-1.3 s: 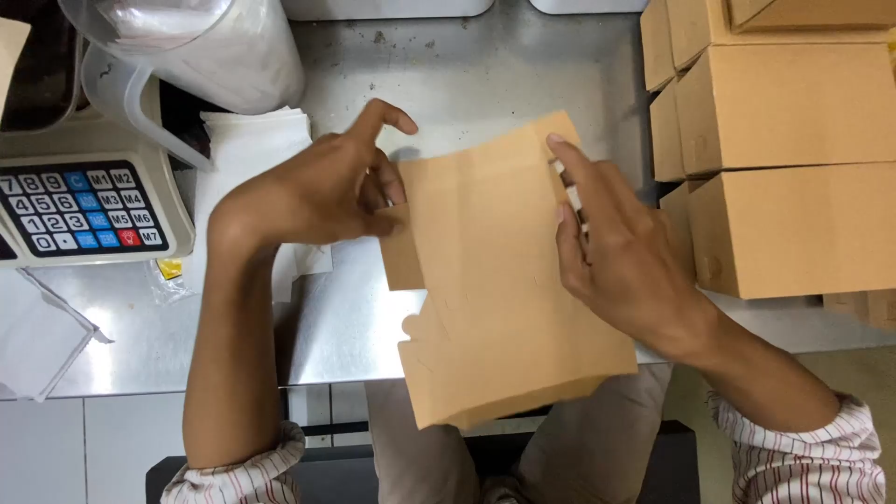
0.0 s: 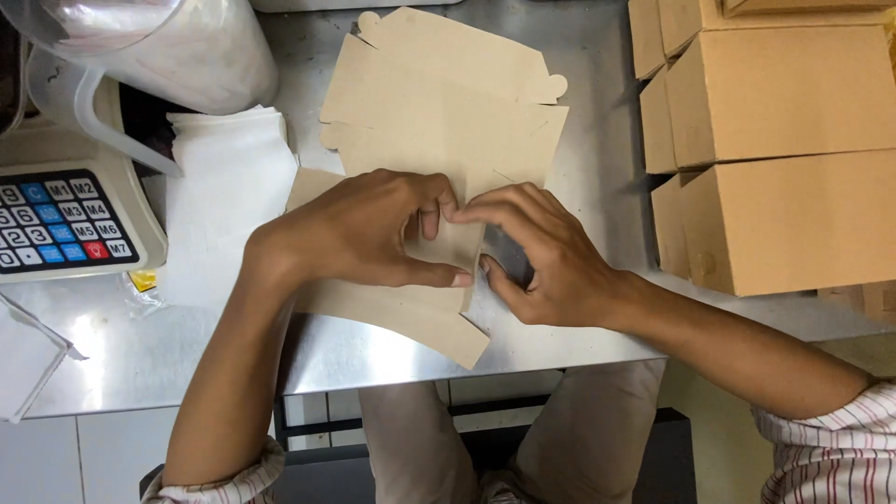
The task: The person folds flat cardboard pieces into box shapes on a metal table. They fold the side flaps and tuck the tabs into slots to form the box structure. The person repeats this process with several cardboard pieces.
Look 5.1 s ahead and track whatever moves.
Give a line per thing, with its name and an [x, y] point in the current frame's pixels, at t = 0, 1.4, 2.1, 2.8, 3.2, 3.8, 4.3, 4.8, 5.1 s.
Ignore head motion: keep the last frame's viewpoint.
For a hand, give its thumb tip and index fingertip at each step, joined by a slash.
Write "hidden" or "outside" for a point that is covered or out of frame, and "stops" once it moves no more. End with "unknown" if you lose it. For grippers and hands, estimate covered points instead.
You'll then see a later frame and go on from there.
flat brown cardboard box blank: [417, 193] [424, 190] [422, 190] [448, 183] [460, 179] stops
left hand: [464, 288]/[441, 236] [445, 264]/[445, 212] [445, 266]/[452, 212] [364, 205]/[335, 184] [369, 199]/[341, 178] [392, 214]/[400, 167] [387, 208]/[388, 170] [387, 245]/[389, 177] [384, 271]/[396, 170]
right hand: [481, 260]/[457, 218] [449, 314]/[453, 191] [481, 226]/[464, 183] [453, 200]/[414, 178] [457, 201]/[421, 167] [473, 198]/[421, 202] [466, 205]/[426, 216] stops

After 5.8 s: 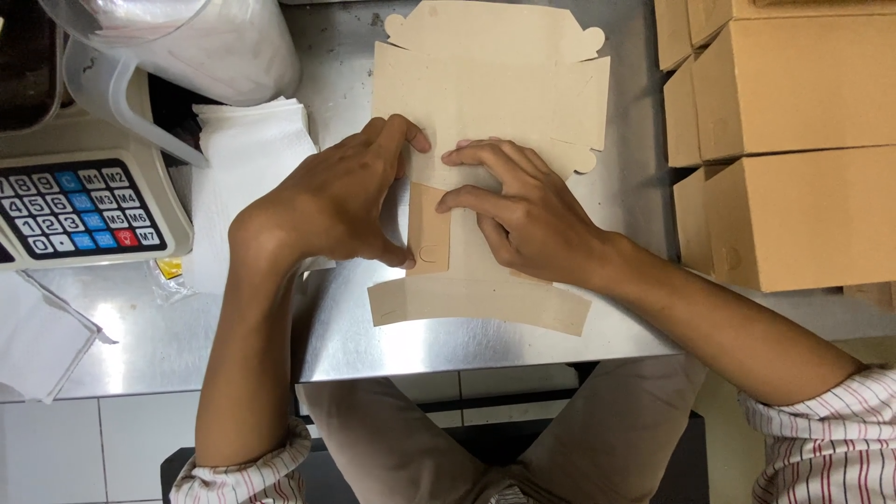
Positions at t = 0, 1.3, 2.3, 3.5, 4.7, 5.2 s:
flat brown cardboard box blank: [486, 168] [486, 168] [486, 169] [470, 173] [455, 178] [438, 185]
left hand: [404, 272]/[418, 161] [408, 262]/[421, 166] [411, 224]/[416, 163] [467, 226]/[467, 155] [474, 209]/[480, 148] [468, 231]/[474, 209]
right hand: [482, 195]/[444, 208] [482, 203]/[444, 209] [486, 205]/[448, 204] [597, 182]/[577, 104] [536, 185]/[503, 122] [509, 199]/[479, 152]

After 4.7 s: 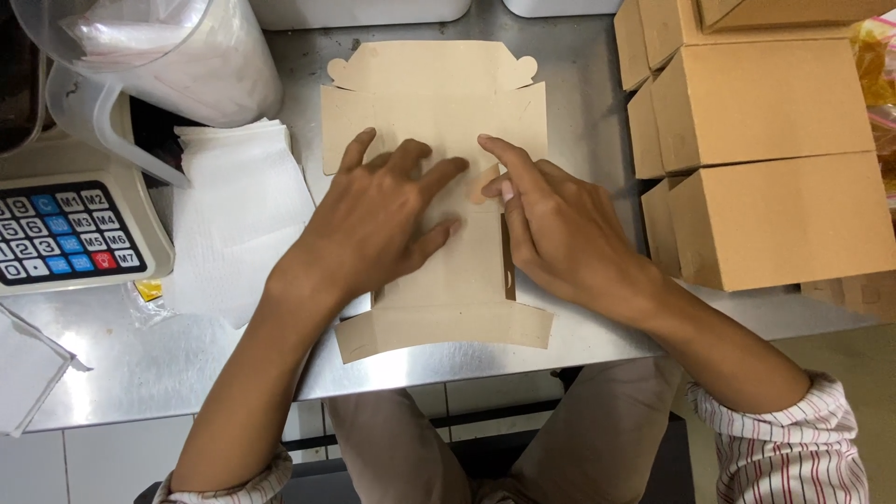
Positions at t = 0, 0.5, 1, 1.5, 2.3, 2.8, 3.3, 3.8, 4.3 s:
flat brown cardboard box blank: [438, 193] [422, 200] [399, 209] stops
left hand: [457, 222]/[461, 164] [452, 243]/[457, 223] [431, 235]/[434, 236] [451, 225]/[434, 216] [450, 226]/[435, 200] stops
right hand: [515, 197]/[482, 140] [490, 211]/[461, 168] [477, 200]/[446, 166] [474, 214]/[442, 164] [456, 244]/[442, 160] [463, 233]/[443, 158] [476, 204]/[444, 153] [460, 242]/[444, 148] [477, 221]/[445, 146]

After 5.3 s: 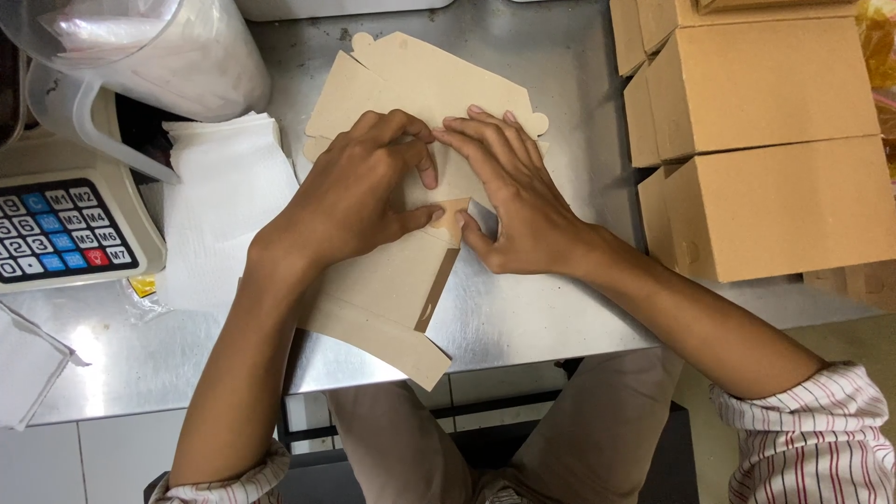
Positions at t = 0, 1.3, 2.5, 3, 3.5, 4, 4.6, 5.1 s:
flat brown cardboard box blank: [389, 202] [388, 202] [388, 202] [388, 202] [389, 203] [388, 202] [390, 202] [413, 205]
left hand: [439, 216]/[426, 186] [438, 217]/[426, 185] [439, 218]/[426, 189] [455, 277]/[432, 186] [452, 275]/[434, 182] [448, 249]/[430, 184] [369, 167]/[348, 130] [366, 177]/[372, 134]
right hand: [459, 219]/[437, 133] [468, 199]/[438, 133] [454, 234]/[431, 138] [462, 232]/[432, 140] [460, 222]/[432, 138] [474, 192]/[436, 138] [468, 221]/[433, 159] [492, 198]/[482, 203]

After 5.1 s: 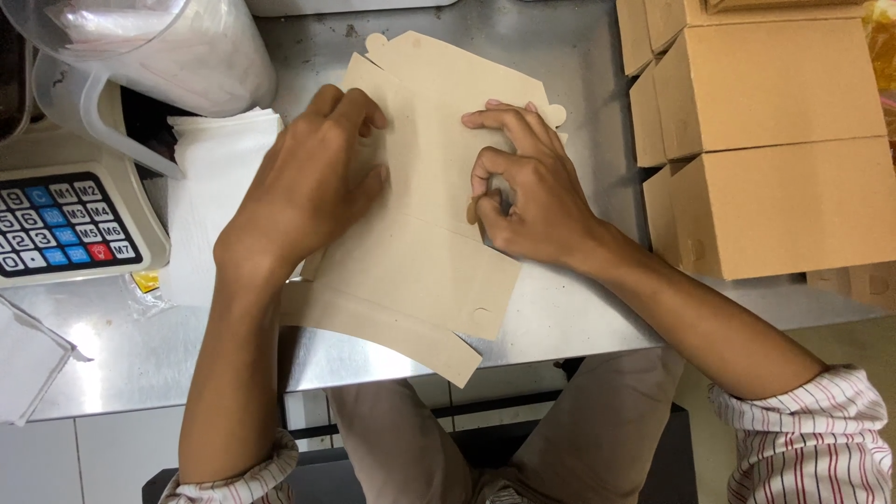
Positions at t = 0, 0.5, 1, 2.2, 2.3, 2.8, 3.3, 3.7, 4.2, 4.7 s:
flat brown cardboard box blank: [417, 203] [437, 206] [468, 221] stops
left hand: [370, 175]/[377, 132] [409, 192]/[405, 160] [422, 215]/[425, 199] [403, 178]/[414, 183] [403, 202]/[408, 186] [397, 202]/[400, 178] [391, 214]/[395, 181] [392, 235]/[398, 186] [391, 194]/[394, 177] [398, 215]/[396, 179]
right hand: [497, 197]/[486, 202] [493, 180]/[462, 158] [463, 192]/[451, 164] [433, 226]/[448, 164] [433, 226]/[448, 164] [433, 224]/[448, 165] [434, 216]/[448, 166] [429, 225]/[449, 164] stops

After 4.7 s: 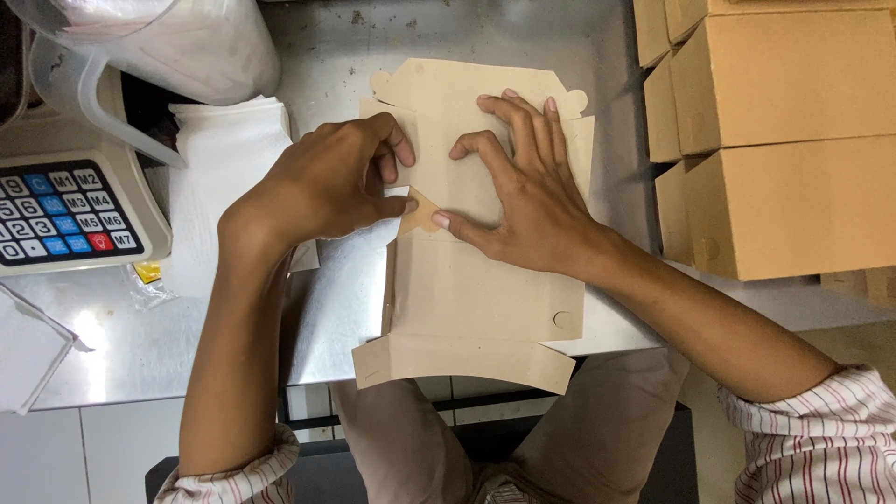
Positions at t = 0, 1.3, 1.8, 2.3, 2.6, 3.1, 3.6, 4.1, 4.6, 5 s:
flat brown cardboard box blank: [473, 217] [475, 217] [475, 216] [473, 217] [474, 217] [474, 218] [475, 222] [466, 240] [452, 293] [407, 225]
left hand: [404, 208]/[402, 171] [403, 222]/[404, 173] [402, 229]/[406, 177] [405, 205]/[403, 168] [407, 220]/[405, 174] [401, 233]/[417, 182] [390, 234]/[417, 199] [369, 231]/[381, 217] [269, 274]/[268, 242] [215, 117]/[215, 133]
right hand: [436, 220]/[458, 158] [438, 214]/[457, 159] [440, 211]/[457, 157] [441, 210]/[458, 160] [439, 212]/[456, 158] [464, 194]/[455, 163] [576, 220]/[533, 216] [548, 227]/[552, 225] [583, 223]/[601, 206] [556, 175]/[548, 167]

